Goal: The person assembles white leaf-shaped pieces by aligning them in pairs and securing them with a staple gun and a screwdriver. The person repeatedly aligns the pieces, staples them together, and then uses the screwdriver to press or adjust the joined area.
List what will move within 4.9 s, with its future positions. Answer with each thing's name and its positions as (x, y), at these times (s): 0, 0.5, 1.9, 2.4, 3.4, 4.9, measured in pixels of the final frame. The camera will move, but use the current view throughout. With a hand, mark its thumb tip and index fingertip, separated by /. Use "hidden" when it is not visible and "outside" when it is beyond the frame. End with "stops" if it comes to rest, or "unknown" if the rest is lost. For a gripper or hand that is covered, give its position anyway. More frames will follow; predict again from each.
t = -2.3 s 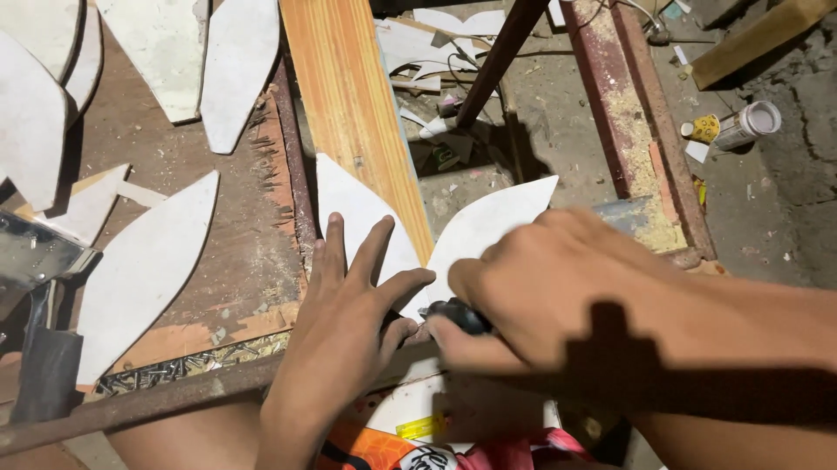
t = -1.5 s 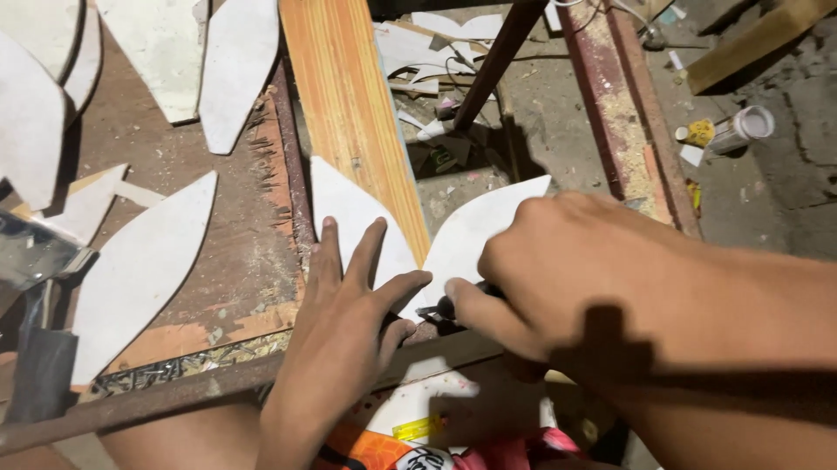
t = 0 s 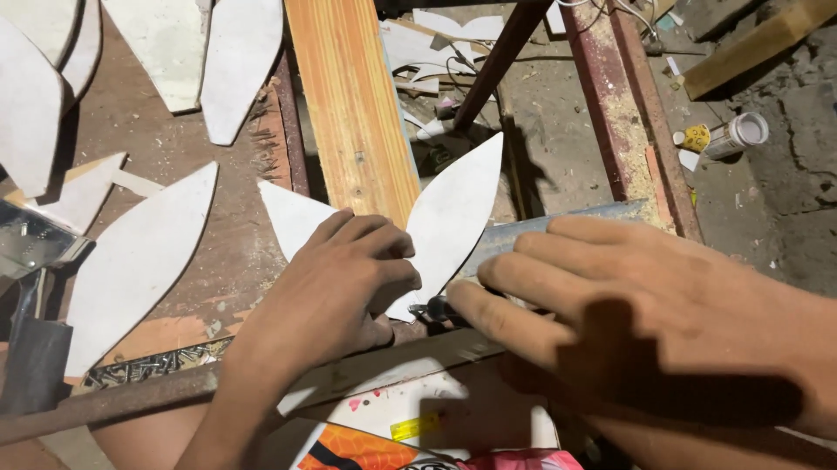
left hand: (389, 328)/(407, 294) (398, 327)/(409, 297) (398, 307)/(410, 295) (396, 306)/(401, 299) (400, 315)/(405, 298) (404, 305)/(411, 296)
right hand: (511, 322)/(468, 293) (445, 314)/(522, 311) (450, 271)/(557, 305) (474, 346)/(467, 271) (444, 273)/(549, 315) (455, 315)/(501, 301)

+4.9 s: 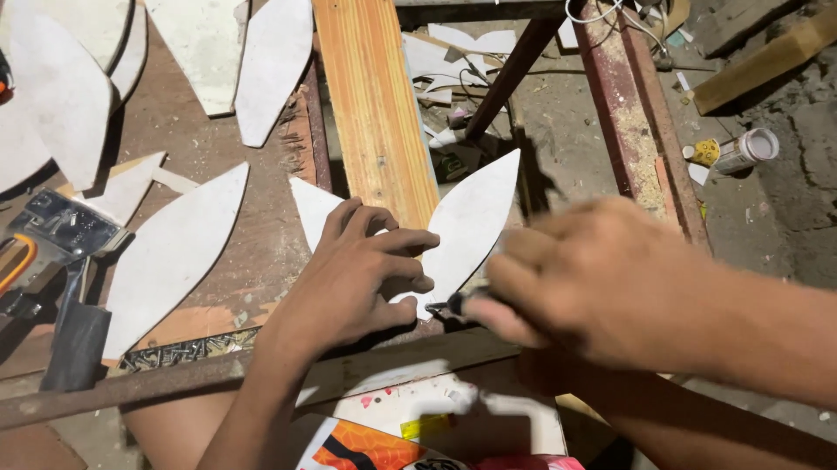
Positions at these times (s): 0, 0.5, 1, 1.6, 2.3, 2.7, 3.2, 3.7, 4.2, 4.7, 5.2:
black-handled screwdriver: (460, 302) (434, 310) (438, 304) (447, 302) (480, 301) (430, 311) (431, 312) (472, 289) (468, 292) (464, 294) (459, 304)
joined V-shaped pair of white leaves: (451, 255) (447, 250) (444, 248) (446, 251) (444, 255) (443, 255) (442, 249) (453, 242) (453, 234) (450, 249) (450, 247)
left hand: (419, 304)/(425, 295) (420, 308)/(424, 291) (412, 310)/(423, 293) (414, 307)/(434, 255) (412, 307)/(425, 268) (411, 307)/(428, 266) (413, 307)/(428, 265) (417, 313)/(436, 273) (449, 328)/(443, 294) (432, 328)/(431, 271) (428, 327)/(430, 278)
right hand: (471, 309)/(513, 298) (488, 295)/(450, 283) (510, 337)/(463, 289) (495, 339)/(460, 279) (458, 316)/(535, 310) (484, 341)/(452, 301) (546, 291)/(469, 307) (439, 296)/(551, 309) (472, 285)/(477, 278) (470, 274)/(559, 316) (464, 329)/(506, 301)

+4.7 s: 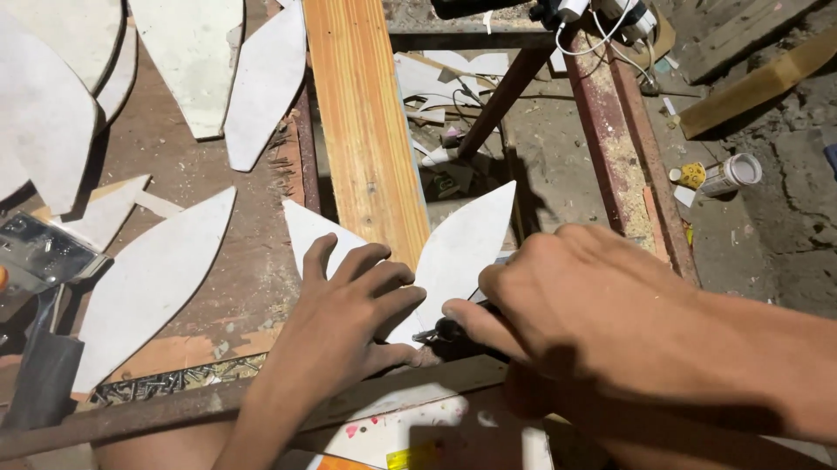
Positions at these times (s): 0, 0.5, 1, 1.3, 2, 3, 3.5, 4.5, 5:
black-handled screwdriver: (450, 332) (443, 347) (434, 356) (450, 354) (454, 344) (433, 352) (434, 346) (443, 339) (511, 336)
right hand: (456, 310)/(545, 358) (447, 374)/(491, 344) (491, 368)/(484, 361) (429, 361)/(508, 364) (446, 341)/(529, 357) (562, 329)/(451, 331) (423, 381)/(461, 333) (521, 333)/(482, 333) (493, 360)/(567, 341)

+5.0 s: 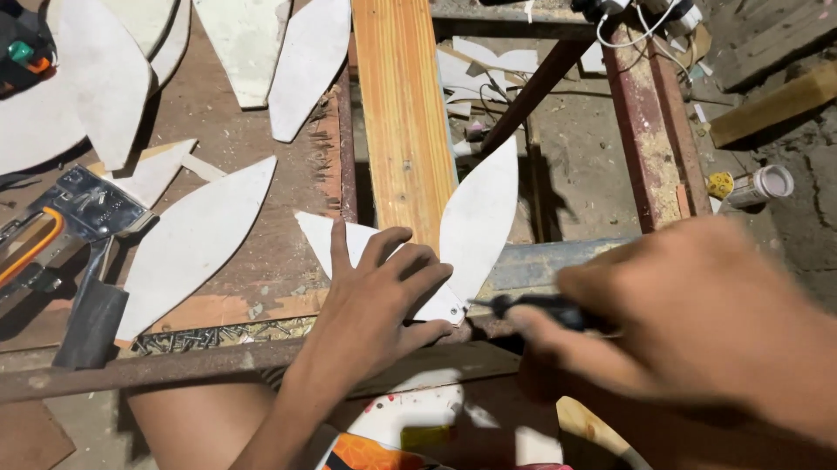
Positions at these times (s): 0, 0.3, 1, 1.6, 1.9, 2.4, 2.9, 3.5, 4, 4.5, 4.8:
black-handled screwdriver: (543, 309) (592, 328) (589, 375) (609, 387) (603, 383) (609, 383) (619, 390) (630, 391) (636, 385) stops
joined V-shaped pair of white leaves: (462, 255) (447, 253) (399, 311) (454, 378) (431, 359) (424, 321) (404, 328) (396, 347) outside outside outside
staple gun with orange handle: (55, 238) (55, 238) (55, 238) (55, 238) (55, 238) (55, 238) (55, 238) (55, 238) (55, 238) (6, 252) (18, 243)
left hand: (449, 332)/(444, 279) (452, 348)/(436, 273) (331, 365)/(357, 333) (312, 390)/(359, 365) (307, 404)/(330, 363) (436, 385)/(428, 379) (365, 383)/(370, 409) (391, 394)/(396, 380) outside outside outside
right hand: (525, 330)/(598, 319) (576, 339)/(629, 354) (581, 405)/(615, 383) (596, 410)/(646, 400) (608, 404)/(588, 361) (620, 400)/(635, 389) (629, 408)/(672, 395) (624, 417)/(653, 395) (628, 409)/(662, 388) (644, 407)/(665, 376) (646, 407)/(662, 384)

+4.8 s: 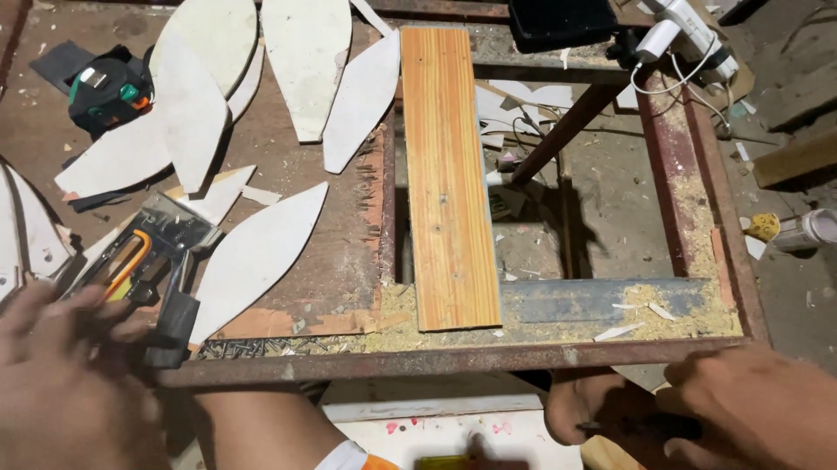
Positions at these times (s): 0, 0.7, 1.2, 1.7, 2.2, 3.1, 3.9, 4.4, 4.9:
black-handled screwdriver: (657, 427) (650, 377) (661, 317) (670, 311) stops
white leaf piece with orange stem tip: (259, 258) (259, 258) (306, 227) (425, 237) (507, 270) (560, 296) (537, 248) (396, 246) (390, 258)
small white leaf piece: (362, 101) (362, 101) (362, 101) (362, 101) (372, 82) (364, 57) (444, 201) (490, 286) (496, 281)
large off-white leaf piece: (306, 56) (306, 56) (306, 56) (306, 56) (306, 56) (309, 95) (336, 68) stops
left hand: (64, 318)/(42, 292) (353, 198)/(327, 189) (349, 144)/(347, 147) (423, 122)/(422, 125) (387, 135)/(341, 104) (382, 2)/(358, 4) (503, 278)/(504, 257) (406, 288)/(386, 261) (414, 300)/(376, 298)
right hand: (673, 453)/(690, 431) (689, 381)/(654, 368) (702, 321)/(673, 309) (589, 300)/(552, 268) (514, 292)/(499, 284) (579, 330)/(548, 291) (561, 285)/(579, 261) (524, 268)/(549, 220) (547, 247)/(551, 217)

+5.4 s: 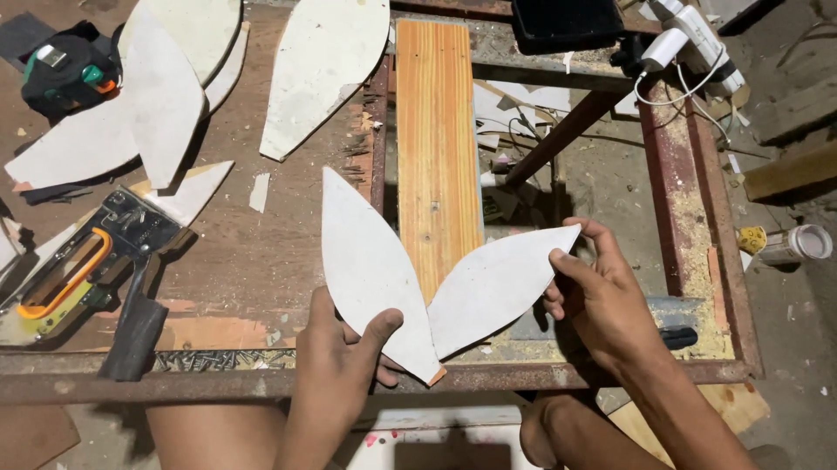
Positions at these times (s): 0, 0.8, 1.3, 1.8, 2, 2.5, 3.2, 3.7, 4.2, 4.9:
white leaf piece with orange stem tip: (374, 272) (378, 273) (392, 289) (402, 309) (293, 224) (205, 111) (227, 88) (472, 252) (412, 237) (385, 245)
small white leaf piece: (497, 287) (492, 299) (487, 317) (474, 342) (467, 342) (453, 322) (288, 249) stops
white leaf piece: (163, 102) (163, 102) (163, 102) (163, 102) (163, 102) (163, 102) (170, 43) (500, 322) (537, 241) (527, 246)
left hand: (397, 314)/(365, 312) (394, 315)/(365, 309) (388, 317)/(375, 292) (375, 319)/(377, 297) (280, 254)/(268, 240) (172, 117)/(164, 137) (173, 107)/(163, 124) (423, 254)/(429, 268) (419, 285)/(407, 274) (401, 289)/(362, 244)
right hand: (557, 257)/(563, 226) (554, 262)/(558, 233) (543, 266)/(540, 251) (536, 268)/(527, 259) (533, 270)/(525, 264) (530, 249)/(520, 243) (476, 297)/(459, 285) (546, 246)/(487, 228) (537, 252)/(536, 211) (531, 261)/(529, 213)

